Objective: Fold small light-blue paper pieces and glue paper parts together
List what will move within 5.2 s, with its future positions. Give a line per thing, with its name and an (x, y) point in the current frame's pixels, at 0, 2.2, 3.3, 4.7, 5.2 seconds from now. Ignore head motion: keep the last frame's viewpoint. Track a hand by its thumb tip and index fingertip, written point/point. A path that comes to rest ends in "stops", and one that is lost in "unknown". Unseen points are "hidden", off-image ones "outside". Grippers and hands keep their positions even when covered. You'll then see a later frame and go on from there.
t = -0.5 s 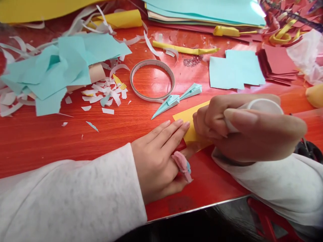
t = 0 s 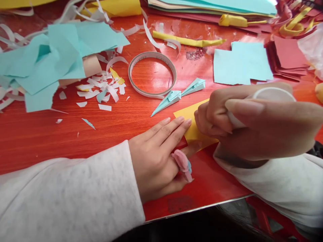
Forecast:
small yellow paper square: (197, 124) (209, 128) (208, 136) (209, 129) (213, 128)
clear glue pen with yellow tip: (244, 112) hidden (260, 106) (290, 109) outside
left hand: (193, 174)/(199, 143) (199, 154)/(211, 139) (190, 157)/(208, 142) (189, 160)/(207, 144) (195, 153)/(214, 144)

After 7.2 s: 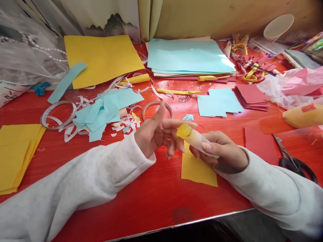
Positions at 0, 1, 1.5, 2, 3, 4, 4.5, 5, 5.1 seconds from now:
clear glue pen with yellow tip: (198, 141) (198, 137) (196, 142) (217, 126) (222, 166) (248, 176) (224, 174) (220, 171) (219, 171)
left hand: (174, 112)/(197, 130) (178, 114)/(186, 124) (184, 125)/(185, 132) (177, 124)/(189, 117) (184, 163)/(194, 154) (186, 159)/(197, 145) (188, 164)/(199, 148) stops
right hand: (197, 143)/(200, 157) (200, 132)/(190, 145) (195, 132)/(191, 151) (222, 137)/(209, 126) (251, 181)/(211, 161) (243, 182)/(245, 150) (221, 178)/(205, 158) (236, 178)/(205, 162) (237, 179)/(204, 162)

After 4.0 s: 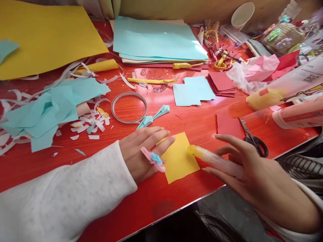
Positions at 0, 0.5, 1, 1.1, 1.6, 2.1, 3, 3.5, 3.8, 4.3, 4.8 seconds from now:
small yellow paper square: (178, 157) (173, 156) (173, 156) (173, 155) (183, 151) (178, 149) (173, 161) (176, 158) (179, 155) (176, 160) (175, 156)
clear glue pen with yellow tip: (217, 161) (198, 162) (194, 160) (193, 161) (218, 147) (232, 139) (186, 140) (203, 183) (200, 170) (194, 152) (201, 191)
left hand: (162, 153)/(172, 138) (165, 158)/(175, 140) (166, 159)/(175, 140) (166, 159)/(174, 140) (164, 159)/(176, 139) (164, 159)/(174, 141) (165, 155)/(174, 138) (164, 156)/(175, 139) (164, 155)/(175, 139) (164, 160)/(176, 141) (164, 158)/(176, 142)
right hand: (213, 167)/(214, 137) (196, 166)/(181, 150) (207, 165)/(181, 153) (207, 167)/(180, 154) (215, 157)/(216, 128) (227, 134)/(229, 134) (168, 142)/(195, 158) (192, 186)/(218, 198) unknown

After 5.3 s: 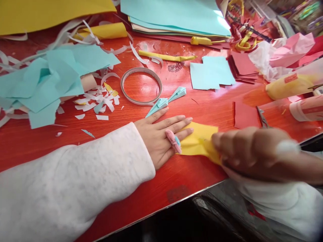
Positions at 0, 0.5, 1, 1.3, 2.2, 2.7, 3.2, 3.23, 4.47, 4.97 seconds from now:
small yellow paper square: (199, 141) (200, 136) (195, 132) (197, 131) (200, 133) (205, 135) (207, 136) (207, 136) (201, 141) (201, 141)
clear glue pen with yellow tip: (262, 148) (310, 116) (230, 135) (235, 141) (242, 154) (247, 167) (247, 166) (247, 166) (269, 160) (259, 159)
left hand: (180, 144)/(194, 128) (180, 145)/(193, 126) (180, 146)/(191, 130) (181, 146)/(191, 130) (180, 145)/(191, 131) (180, 147)/(193, 134) stops
right hand: (287, 172)/(269, 165) outside (224, 135)/(249, 130) (228, 142)/(255, 136) (231, 156)/(258, 152) (263, 173)/(276, 172) (278, 172)/(273, 169) (279, 172)/(273, 169) (306, 169)/(281, 157) (283, 162)/(270, 153)

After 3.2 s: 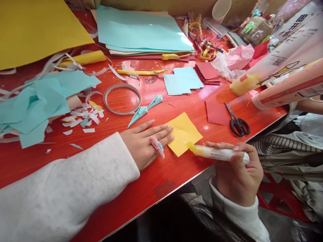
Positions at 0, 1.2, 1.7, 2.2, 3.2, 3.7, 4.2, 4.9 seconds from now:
small yellow paper square: (182, 134) (176, 138) stops
clear glue pen with yellow tip: (218, 153) (234, 146) (227, 146) (236, 146) hidden hidden (198, 136) (206, 132)
left hand: (162, 147)/(174, 135) (236, 230)/outside unknown
right hand: (238, 154)/(236, 152) (254, 147)/(243, 142) (241, 145)/(235, 140) (238, 145)/(248, 139) unknown

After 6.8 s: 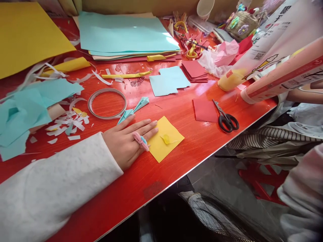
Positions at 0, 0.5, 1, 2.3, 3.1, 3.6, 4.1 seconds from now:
clear glue pen with yellow tip: (196, 111) (182, 109) (176, 117) (183, 111) (188, 113) (182, 109) (210, 94)

